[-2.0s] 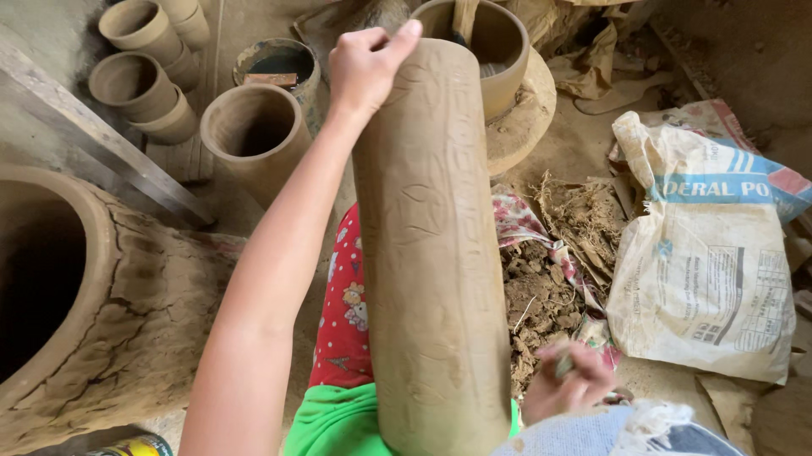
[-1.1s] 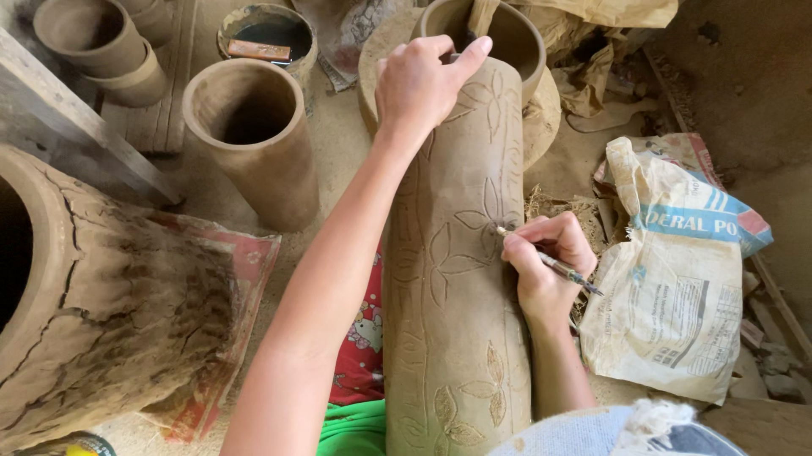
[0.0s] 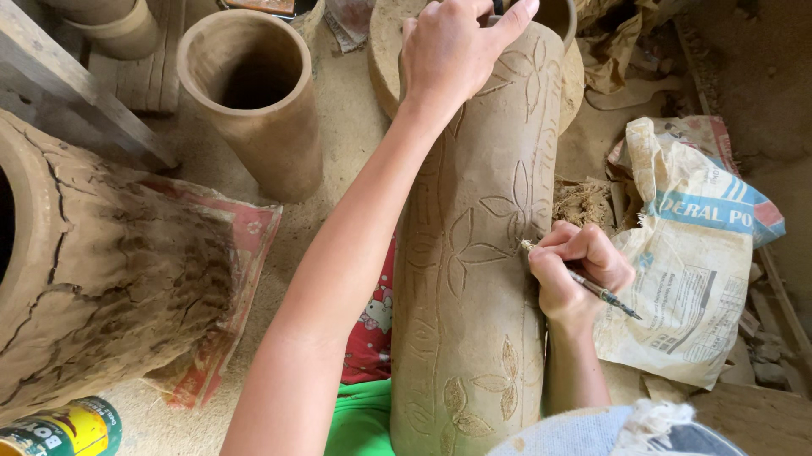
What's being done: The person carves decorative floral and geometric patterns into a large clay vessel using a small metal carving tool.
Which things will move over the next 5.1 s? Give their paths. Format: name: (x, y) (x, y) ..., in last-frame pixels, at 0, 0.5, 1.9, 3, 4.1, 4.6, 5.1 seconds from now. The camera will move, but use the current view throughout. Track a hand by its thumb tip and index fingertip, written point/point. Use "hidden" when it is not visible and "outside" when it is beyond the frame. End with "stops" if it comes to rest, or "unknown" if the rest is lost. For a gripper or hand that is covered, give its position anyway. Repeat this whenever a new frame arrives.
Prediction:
pen-like metal carving tool: (581, 280) (589, 271) (588, 267) (581, 255) (580, 283) (575, 284) (573, 280)
right hand: (550, 249)/(565, 263) (549, 254)/(568, 253) (545, 244)/(564, 249) (544, 232)/(563, 242) (543, 251)/(561, 264) (543, 253)/(557, 267) (542, 249)/(555, 262)

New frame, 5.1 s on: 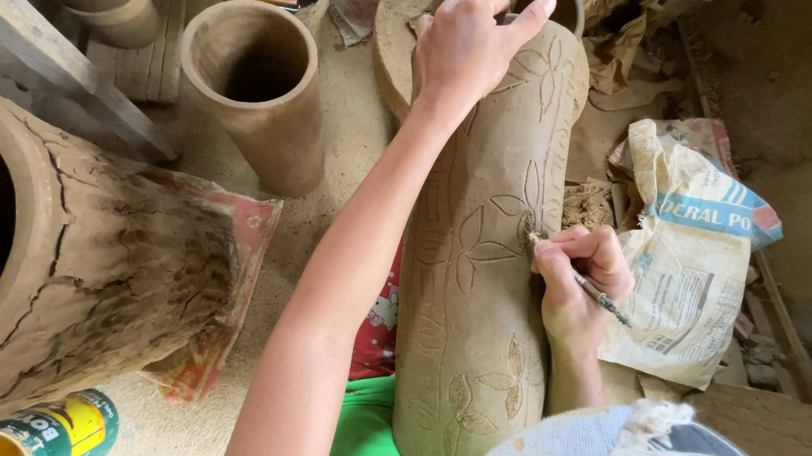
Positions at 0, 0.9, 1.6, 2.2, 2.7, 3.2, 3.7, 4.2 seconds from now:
pen-like metal carving tool: (580, 279) (577, 281) (574, 271) (573, 208) (569, 209) (587, 209) (601, 206) (607, 196)
right hand: (549, 247)/(562, 261) (543, 241)/(558, 257) (547, 232)/(562, 249) (518, 203)/(540, 203) (518, 201)/(540, 206) (539, 203)/(571, 209) (544, 209)/(583, 210) (551, 204)/(575, 201)

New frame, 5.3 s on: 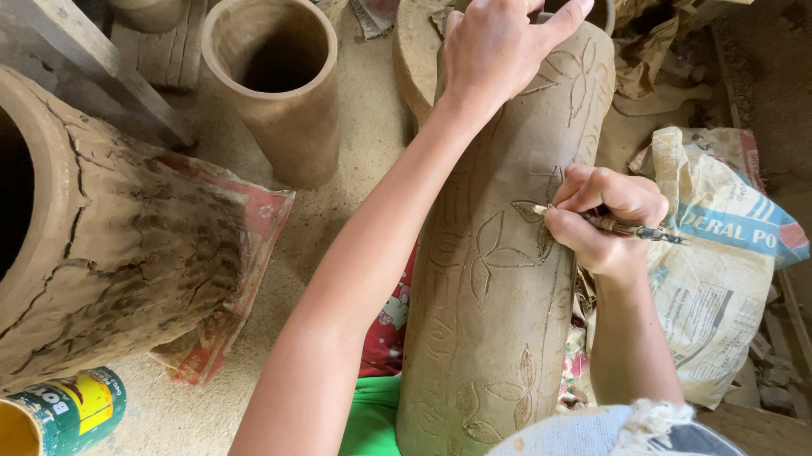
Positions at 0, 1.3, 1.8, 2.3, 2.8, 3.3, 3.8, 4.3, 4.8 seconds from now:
pen-like metal carving tool: (609, 225) (623, 220) (607, 213) (602, 217) (606, 218) (609, 217) (613, 216) (619, 217) (626, 214)
left hand: (588, 9)/(554, 12) (587, 7)/(554, 10) (587, 7)/(553, 9) (588, 11)/(545, 16) (589, 7)/(550, 11) (588, 8)/(551, 9) (589, 10)/(545, 9) (589, 9)/(545, 7) (587, 8)/(538, 42)
right hand: (555, 209)/(580, 217) (574, 211)/(601, 216) (551, 208)/(573, 214) (545, 210)/(569, 215) (550, 212)/(577, 218) (554, 215)/(587, 219) (556, 213)/(587, 219) (563, 217)/(591, 220) (568, 217)/(599, 220)

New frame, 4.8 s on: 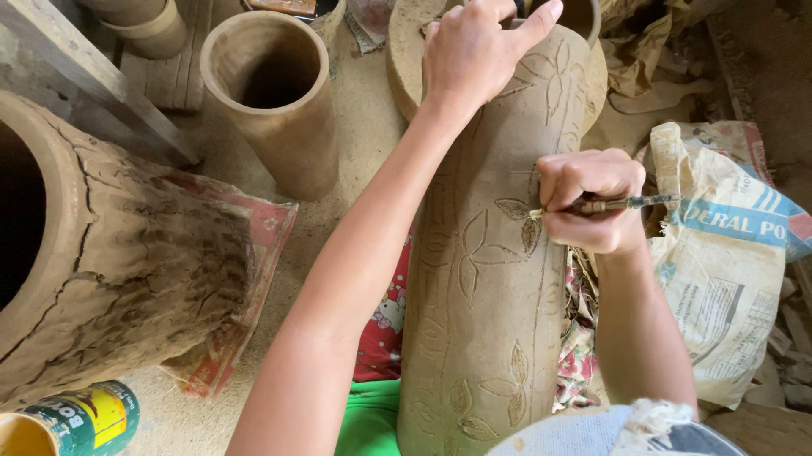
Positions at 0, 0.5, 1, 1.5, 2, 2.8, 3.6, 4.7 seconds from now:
pen-like metal carving tool: (605, 205) (614, 203) (605, 205) (609, 235) (607, 203) (606, 206) (612, 209) (618, 217)
left hand: (557, 11)/(515, 47) (556, 8)/(508, 47) (554, 10)/(507, 50) (554, 6)/(505, 49) (550, 10)/(503, 50) (549, 11)/(506, 52) (551, 11)/(520, 16) (549, 10)/(513, 35)
right hand: (551, 212)/(580, 212) (570, 174)/(596, 185) (567, 176)/(588, 191) (570, 209)/(596, 227) (565, 175)/(589, 189) (571, 180)/(592, 195) (574, 186)/(596, 202) (578, 199)/(599, 213)

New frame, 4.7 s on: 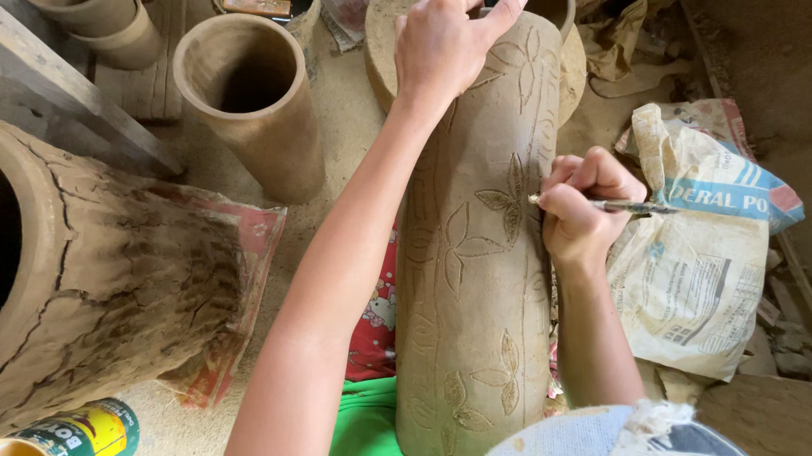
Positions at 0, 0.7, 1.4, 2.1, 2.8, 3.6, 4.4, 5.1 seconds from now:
pen-like metal carving tool: (603, 205) (593, 188) (594, 197) (593, 198) (593, 200) (619, 102) (597, 82) (595, 105)
left hand: outside/(490, 26) outside/(479, 45) (521, 5)/(487, 34) outside/(492, 15) outside/(491, 15) outside/(476, 39) stops
right hand: (563, 189)/(584, 202) (546, 170)/(569, 178) (547, 181)/(571, 190) (547, 184)/(568, 195) (544, 190)/(564, 199) (580, 85)/(607, 80) (558, 56)/(575, 75) (560, 86)/(575, 102)

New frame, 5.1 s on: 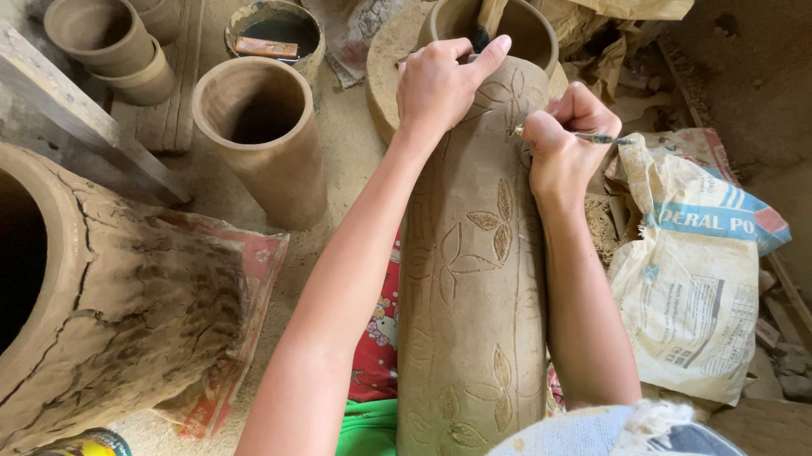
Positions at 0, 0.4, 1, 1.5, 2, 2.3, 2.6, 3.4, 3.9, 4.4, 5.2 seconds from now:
right hand: (542, 119)/(556, 133) (547, 119)/(559, 130) (543, 123)/(559, 130) (544, 116)/(558, 124) (543, 112)/(559, 123) (543, 108)/(559, 121) (541, 106)/(558, 118) (539, 104)/(556, 115) (538, 115)/(554, 133) stops

